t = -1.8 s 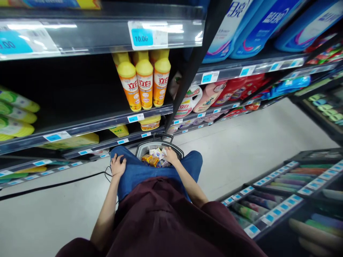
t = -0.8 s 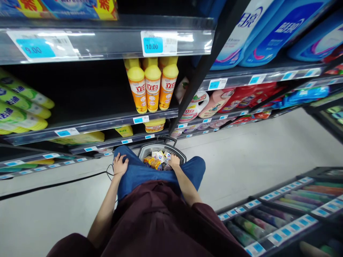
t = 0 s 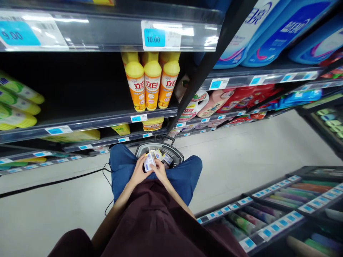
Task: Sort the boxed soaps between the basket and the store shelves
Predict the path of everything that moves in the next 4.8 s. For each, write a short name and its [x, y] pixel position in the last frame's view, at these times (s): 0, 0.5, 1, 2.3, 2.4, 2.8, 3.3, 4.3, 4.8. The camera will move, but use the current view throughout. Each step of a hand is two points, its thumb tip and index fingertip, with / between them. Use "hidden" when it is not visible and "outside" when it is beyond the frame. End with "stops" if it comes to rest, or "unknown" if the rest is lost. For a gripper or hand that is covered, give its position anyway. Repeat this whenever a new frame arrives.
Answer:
white and yellow Safeguard soap box: [149, 163] [151, 165] [151, 161] [155, 163] stops
left hand: [153, 169]/[149, 157] [145, 159]/[152, 160] [154, 165]/[151, 159] [149, 161]/[150, 158] [150, 161]/[150, 158] [151, 162]/[151, 160] [151, 162]/[151, 159] [151, 162]/[151, 159] [153, 165]/[151, 159]
right hand: [150, 165]/[152, 162] [155, 167]/[153, 162] [155, 165]/[156, 160] [159, 160]/[158, 160] [162, 159]/[158, 159] stops

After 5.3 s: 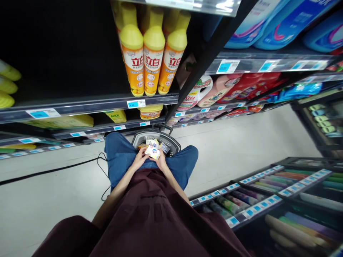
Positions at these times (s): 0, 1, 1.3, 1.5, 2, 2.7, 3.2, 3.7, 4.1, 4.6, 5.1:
white and yellow Safeguard soap box: [153, 152] [151, 150] [157, 153] [160, 151] [160, 152] [156, 153] [150, 150] [149, 148] [151, 150] [145, 148] [151, 150]
left hand: [150, 155]/[148, 148] [151, 155]/[146, 148] [153, 158]/[151, 152] [153, 158]/[151, 149] [154, 160]/[152, 149] [153, 160]/[152, 149] [150, 153]/[149, 149] [150, 153]/[148, 150] [150, 154]/[150, 148] [142, 148]/[145, 146] [146, 148]/[150, 153]
right hand: [160, 148]/[154, 148] [157, 149]/[156, 147] [159, 150]/[156, 146] [168, 147]/[156, 145] [167, 147]/[155, 145] [164, 147]/[152, 147] [152, 156]/[151, 148] [151, 157]/[151, 148] [150, 157]/[152, 147] [153, 153]/[153, 149] [153, 154]/[154, 152]

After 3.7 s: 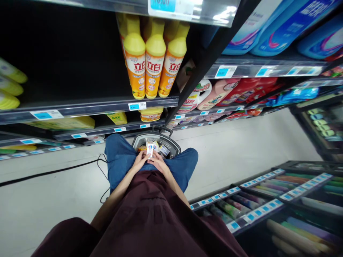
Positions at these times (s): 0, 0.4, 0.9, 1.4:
left hand: [150, 154]/[148, 151] [151, 156]/[150, 149] [142, 150]/[145, 148] [146, 150]/[150, 155]

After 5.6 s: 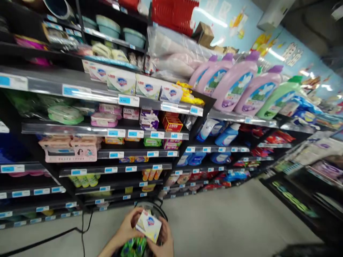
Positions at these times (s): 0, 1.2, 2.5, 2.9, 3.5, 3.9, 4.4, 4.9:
white and yellow Safeguard soap box: [148, 226] [87, 205] [68, 62] [67, 60] [67, 60] hidden hidden hidden
left hand: [143, 238]/[144, 212] [65, 221]/[75, 199] unknown
right hand: [146, 239]/[157, 217] [93, 211]/[97, 198] [71, 64]/[73, 59] [67, 62]/[68, 51] [76, 189]/[81, 184] outside outside outside

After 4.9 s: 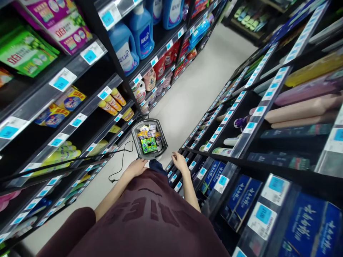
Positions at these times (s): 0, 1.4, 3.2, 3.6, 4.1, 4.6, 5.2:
pink Lux soap box: hidden hidden [161, 145] [157, 146] [144, 146] [143, 166] [126, 181]
left hand: [146, 167]/[148, 163] [135, 158]/[135, 159] [143, 162]/[139, 157] [141, 168]/[138, 162] [134, 149]/[136, 149] [135, 166]/[145, 169] [118, 193]/[133, 182]
right hand: [172, 156]/[171, 153] [158, 153]/[159, 150] [161, 147]/[163, 147] [157, 147]/[158, 150] [147, 145]/[149, 149] [142, 165]/[143, 162] [126, 180]/[128, 172]

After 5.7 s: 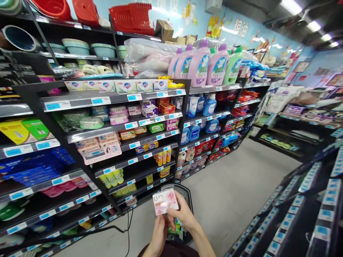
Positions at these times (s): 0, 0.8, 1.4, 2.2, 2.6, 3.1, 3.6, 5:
pink Lux soap box: [165, 201] [165, 199] [158, 208] [176, 196] [187, 194] [176, 194] [156, 218] [163, 213]
left hand: [164, 214]/[173, 220] [161, 210]/[155, 198] [158, 222]/[148, 199] [167, 218]/[158, 196] [175, 231]/[171, 207] [172, 226]/[165, 205] [162, 227]/[155, 207] [155, 215]/[155, 205]
right hand: [168, 209]/[168, 194] [169, 204]/[167, 194] [163, 204]/[159, 205] [186, 193]/[170, 190] [196, 191]/[176, 186] [187, 190]/[170, 188] [153, 224]/[158, 203] [168, 199]/[167, 209]

